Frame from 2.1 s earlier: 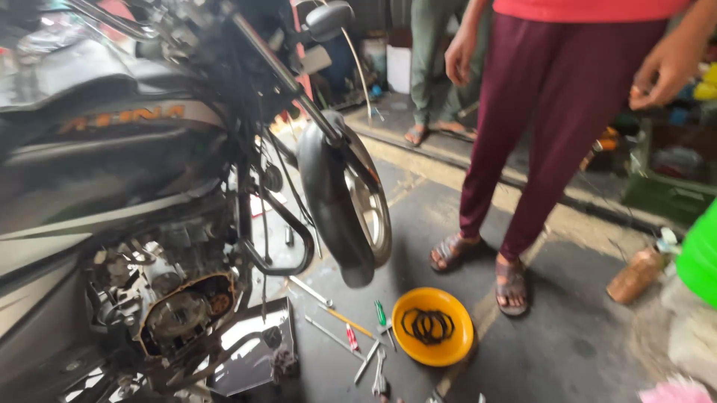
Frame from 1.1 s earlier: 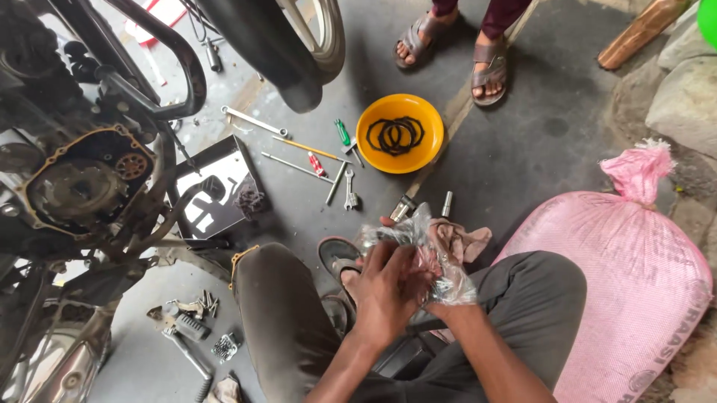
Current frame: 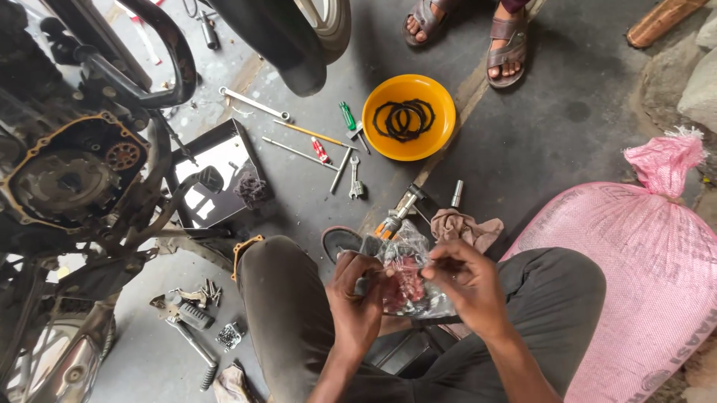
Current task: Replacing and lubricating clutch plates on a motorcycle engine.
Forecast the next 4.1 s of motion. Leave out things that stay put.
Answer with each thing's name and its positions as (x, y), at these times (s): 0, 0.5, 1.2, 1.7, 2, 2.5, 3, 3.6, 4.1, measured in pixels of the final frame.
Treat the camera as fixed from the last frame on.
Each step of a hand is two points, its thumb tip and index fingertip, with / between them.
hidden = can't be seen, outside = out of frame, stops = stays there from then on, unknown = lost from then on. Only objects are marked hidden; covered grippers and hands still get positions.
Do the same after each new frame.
clear plastic bag with red contents: (408, 280) (413, 296) (421, 279) (405, 266) (396, 280) (404, 284) (411, 277) (416, 283) (428, 285)
black cloth: hidden hidden hidden hidden hidden hidden hidden (436, 290) (457, 288)
left hand: (384, 278)/(380, 270) (395, 278)/(397, 270) (416, 293)/(411, 271) (399, 284)/(396, 283) (373, 271)/(378, 260) (392, 280)/(394, 271) (397, 279)/(397, 275) (401, 290)/(409, 265) (423, 295)/(423, 265)
right hand: (424, 278)/(427, 259) (429, 288)/(415, 269) (420, 296)/(433, 271) (408, 312)/(408, 290) (413, 314)/(412, 311) (420, 298)/(424, 289) (424, 283)/(421, 267) (451, 301)/(447, 280) (478, 290)/(478, 281)

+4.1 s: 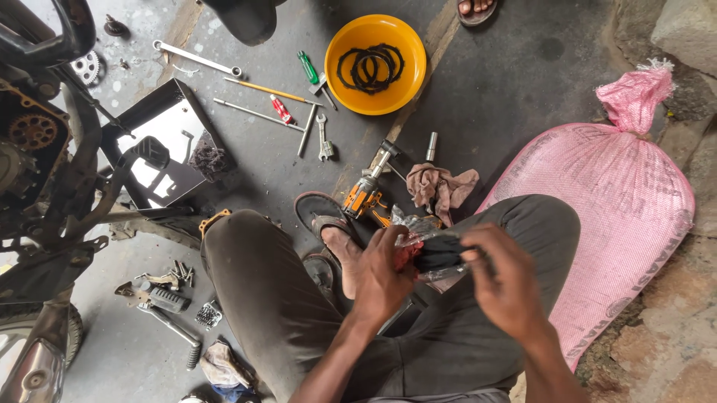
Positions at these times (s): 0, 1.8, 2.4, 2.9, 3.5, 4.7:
clear plastic bag with red contents: (412, 253) (482, 260) (435, 261) (426, 217) (713, 174) (713, 174)
black cloth: (441, 253) (698, 394) (667, 350) (635, 306) (570, 332) (472, 245)
left hand: (407, 262)/(405, 232) (482, 276)/(498, 230) (434, 246)/(431, 220) (438, 228)/(427, 197) (600, 309)/(614, 231) (495, 290)/(481, 230)
right hand: (463, 253)/(463, 245) outside unknown

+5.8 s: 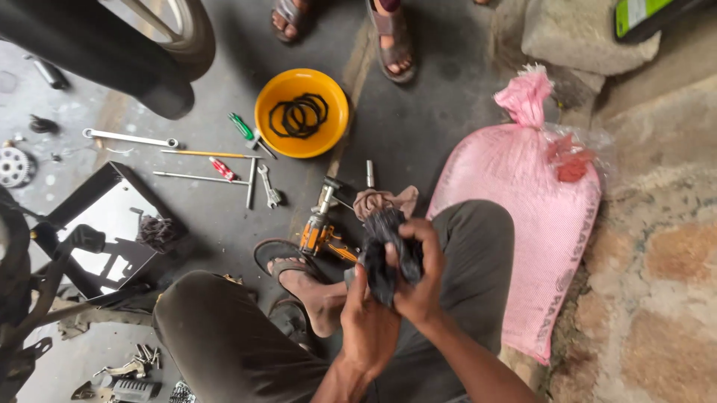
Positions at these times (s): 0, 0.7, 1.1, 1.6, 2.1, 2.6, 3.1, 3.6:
black cloth: (389, 253) (350, 249) (362, 256) (306, 276) (320, 293) (236, 302) (362, 283) (361, 282)
left hand: (358, 271)/(389, 250) (360, 248)/(352, 222) (375, 276)/(355, 233) (293, 258)/(286, 236) (337, 294)/(321, 278) (236, 302)/(236, 290) (387, 294)/(325, 244) (371, 293)/(350, 268)
right hand: (387, 248)/(401, 240) (399, 258)/(355, 248) (381, 292)/(353, 265) (366, 345)/(344, 322) (336, 311)/(335, 281) (327, 353)/(289, 330) (395, 238)/(338, 222) (355, 332)/(345, 321)

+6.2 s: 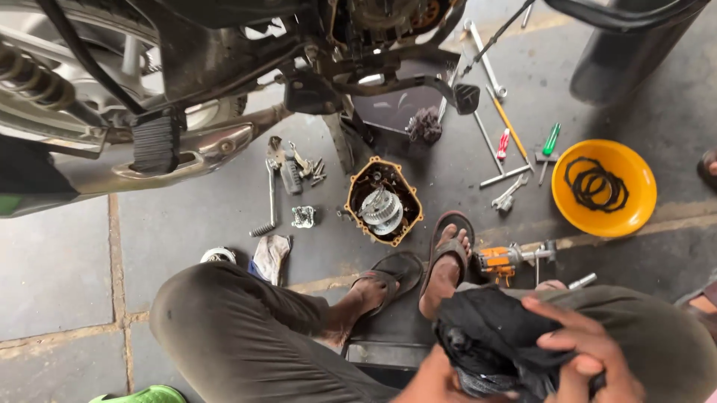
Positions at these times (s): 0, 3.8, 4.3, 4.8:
black cloth: (499, 341) (335, 367) hidden hidden
round metal clutch assembly: (218, 257) (209, 246) (267, 233) (293, 211)
left hand: (500, 393)/(494, 319) (213, 257)/(198, 246) (243, 262)/(266, 216) (295, 241)/(272, 192)

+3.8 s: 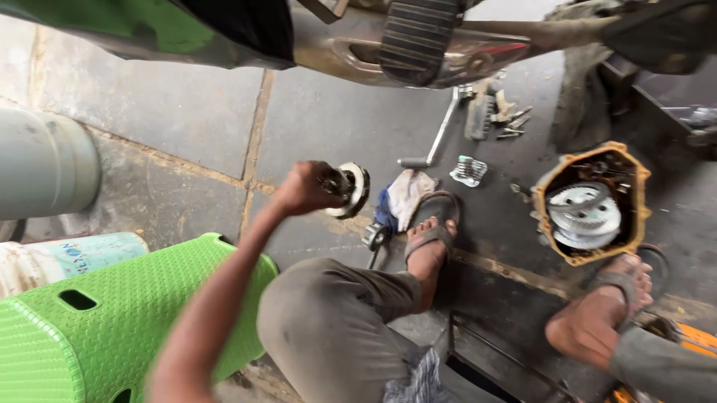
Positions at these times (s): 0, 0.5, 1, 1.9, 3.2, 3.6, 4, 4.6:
round metal clutch assembly: (345, 189) (455, 297) (522, 308) (517, 310) (506, 328) (505, 334) (504, 339) (507, 346)
left hand: (344, 201)/(333, 178) (404, 304)/(442, 229) (481, 308)/(483, 224) (481, 298)/(491, 225) (476, 302)/(488, 227) (475, 306)/(486, 231) stops

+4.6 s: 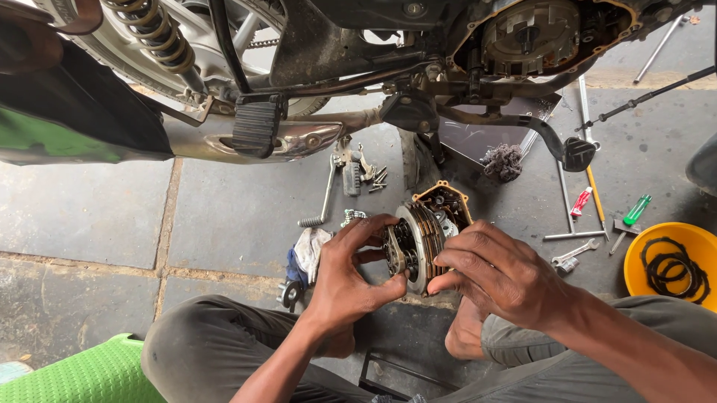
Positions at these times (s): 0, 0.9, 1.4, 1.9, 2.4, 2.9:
round metal clutch assembly: (414, 247) (412, 252) (354, 233) (262, 226) (248, 244) (262, 240)
left hand: (398, 275)/(396, 218) (398, 274)/(393, 219) (356, 249)/(335, 211) (273, 232)/(238, 220) (254, 254)/(225, 244) (391, 237)/(399, 209)
right hand: (435, 290)/(438, 262) (425, 284)/(431, 261) (446, 259)/(457, 240) (548, 224)/(499, 207) (530, 199)/(531, 193) (560, 223)/(521, 203)

